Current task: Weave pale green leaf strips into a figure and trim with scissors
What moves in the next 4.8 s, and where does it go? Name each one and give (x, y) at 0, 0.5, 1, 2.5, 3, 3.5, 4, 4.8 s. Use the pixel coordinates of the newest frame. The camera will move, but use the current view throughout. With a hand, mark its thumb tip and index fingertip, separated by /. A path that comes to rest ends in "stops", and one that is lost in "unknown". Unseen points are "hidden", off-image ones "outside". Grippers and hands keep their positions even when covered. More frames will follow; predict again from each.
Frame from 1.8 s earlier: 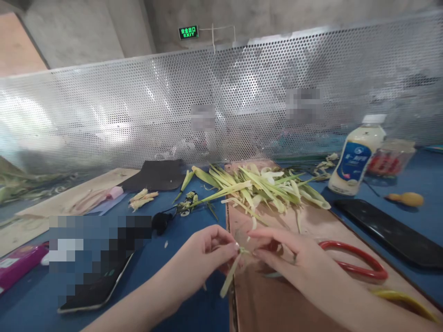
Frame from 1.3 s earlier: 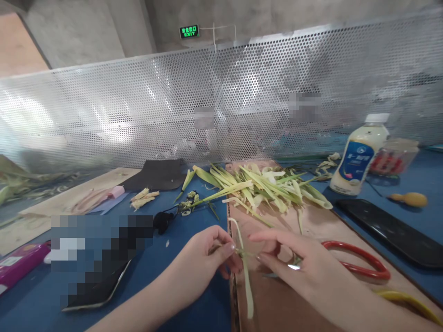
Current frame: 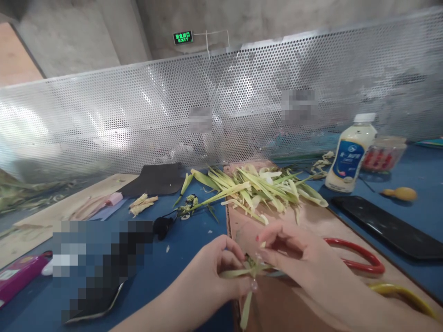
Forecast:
pale green woven leaf strips: (254, 269) (250, 259) (252, 259) (244, 271) (245, 266) (246, 261) (244, 259) (239, 253)
left hand: (256, 289)/(244, 267) (251, 268)/(240, 260) (242, 245)/(251, 271) (248, 275)/(240, 270) (247, 267)/(239, 259) (249, 270)/(238, 248) (248, 266)/(251, 255) (243, 252)/(243, 253)
right hand: (263, 251)/(260, 248) (261, 259)/(247, 238) (256, 260)/(254, 260) (251, 268)/(243, 268) (260, 284)/(234, 250) (253, 284)/(236, 242) (250, 268)/(247, 260) (250, 271)/(240, 259)

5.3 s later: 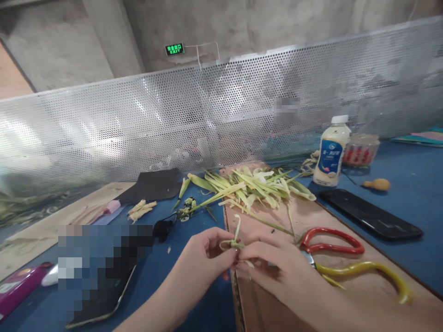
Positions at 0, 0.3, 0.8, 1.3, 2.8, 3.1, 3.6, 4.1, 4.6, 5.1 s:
pale green woven leaf strips: (235, 245) (236, 246) (238, 246) (235, 243) (239, 256) (237, 252) (236, 247) (234, 244) (236, 255) (233, 251)
left hand: (241, 251)/(241, 249) (241, 257)/(240, 245) (241, 251)/(242, 246) (237, 244)/(237, 241) (252, 266)/(248, 269) (246, 257)/(248, 258) (240, 250)/(241, 252) (234, 244)/(235, 248) (240, 262)/(239, 262) (231, 266)/(235, 253)
right hand: (242, 265)/(240, 272) (246, 254)/(244, 262) (246, 246)/(246, 255) (246, 246)/(244, 240) (246, 250)/(247, 258) (251, 246)/(245, 241) (247, 245)/(245, 258) (247, 245)/(251, 260) (242, 256)/(244, 270) (239, 253)/(249, 261)

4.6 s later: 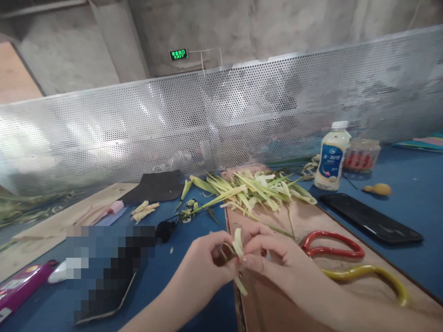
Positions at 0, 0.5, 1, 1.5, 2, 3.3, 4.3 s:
left hand: (242, 263)/(240, 263) (233, 266)/(237, 254) (238, 267)/(235, 256) (247, 266)/(235, 257) (244, 253)/(233, 248) (237, 242)/(242, 254) (251, 264)/(246, 254)
right hand: (244, 256)/(245, 270) (241, 253)/(250, 262) (239, 258)/(232, 251) (243, 244)/(235, 262) (249, 252)/(245, 247) (242, 242)/(246, 236) (245, 240)/(251, 249)

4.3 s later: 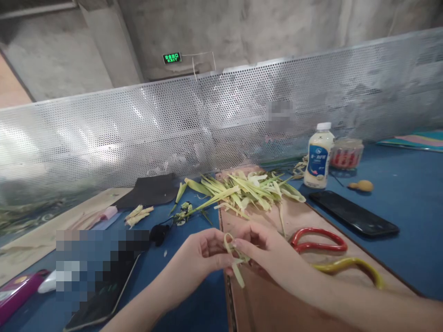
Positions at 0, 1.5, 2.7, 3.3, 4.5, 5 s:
pale green woven leaf strips: (235, 253) (230, 246) (230, 244) (228, 242) (225, 237) (229, 235)
left hand: (239, 262)/(235, 253) (232, 244)/(221, 245) (233, 245)/(222, 248) (225, 235)/(217, 246) (220, 229)/(213, 241) (219, 228)/(213, 239)
right hand: (234, 240)/(240, 248) (237, 251)/(231, 244) (239, 257)/(224, 228) (241, 254)/(229, 215) (244, 252)/(238, 206) (253, 241)/(241, 197)

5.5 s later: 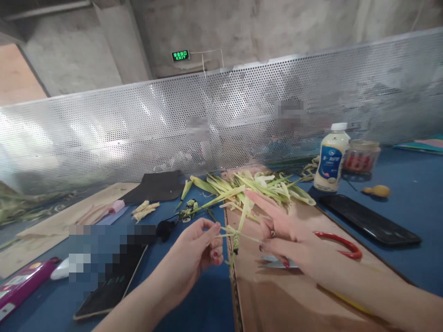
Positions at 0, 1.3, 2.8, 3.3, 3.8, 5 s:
pale green woven leaf strips: (237, 235) (244, 249) (242, 254) (247, 243) (242, 251) (245, 238)
left hand: (221, 223)/(214, 234) (234, 236)/(234, 243) (234, 239)/(227, 208) (237, 240)/(227, 209) (240, 237)/(244, 253) (241, 248)/(247, 245)
right hand: (267, 245)/(251, 196) (249, 251)/(234, 231) (239, 263)/(232, 233) (247, 241)/(243, 218) (246, 258)/(233, 232) (259, 232)/(245, 217)

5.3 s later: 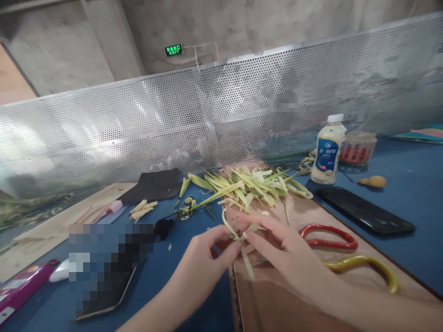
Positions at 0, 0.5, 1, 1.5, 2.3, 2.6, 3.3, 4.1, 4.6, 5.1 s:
pale green woven leaf strips: (239, 240) (246, 258) (245, 259) (246, 261) (238, 244) (240, 241) (234, 237) (236, 240) (232, 238) (235, 242)
left hand: (241, 244)/(245, 246) (246, 270)/(258, 275) (244, 269)/(251, 277) (246, 271)/(250, 286) (243, 256)/(245, 262) (239, 237)/(239, 266) (234, 228)/(243, 246) (240, 237)/(242, 250) (232, 227)/(240, 242) (239, 236)/(242, 248)
right hand: (249, 233)/(239, 223) (243, 237)/(240, 242) (246, 233)/(243, 240) (247, 231)/(247, 240) (244, 233)/(246, 242) (245, 231)/(250, 243) (250, 224)/(263, 245) (245, 258)/(259, 281) (246, 258)/(269, 273) (254, 263)/(268, 275)

